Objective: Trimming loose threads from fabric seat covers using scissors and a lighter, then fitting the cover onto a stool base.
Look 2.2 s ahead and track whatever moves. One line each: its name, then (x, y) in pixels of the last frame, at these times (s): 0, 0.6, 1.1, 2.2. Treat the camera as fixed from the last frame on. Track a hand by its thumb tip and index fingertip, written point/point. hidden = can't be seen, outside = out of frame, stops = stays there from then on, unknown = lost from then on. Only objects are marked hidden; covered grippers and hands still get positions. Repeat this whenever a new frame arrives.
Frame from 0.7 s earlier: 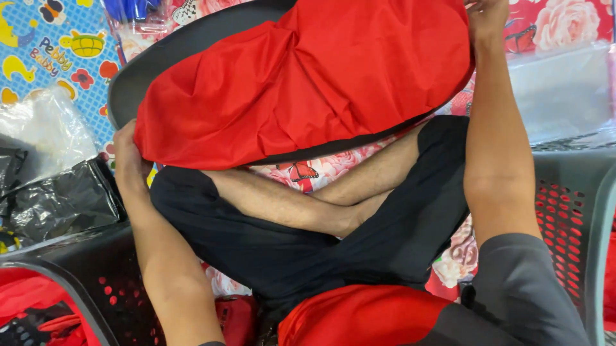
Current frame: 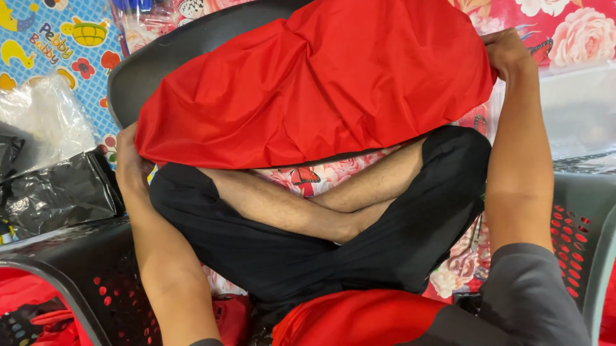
red fabric seat cover: (320, 85) (320, 92) (316, 92) (300, 96)
left hand: (141, 120)/(153, 124) (143, 117)/(154, 119) (137, 123)/(148, 123) (99, 127)/(107, 112)
right hand: (477, 51)/(472, 40) (487, 106)/(486, 100) (482, 114)/(479, 115) unknown

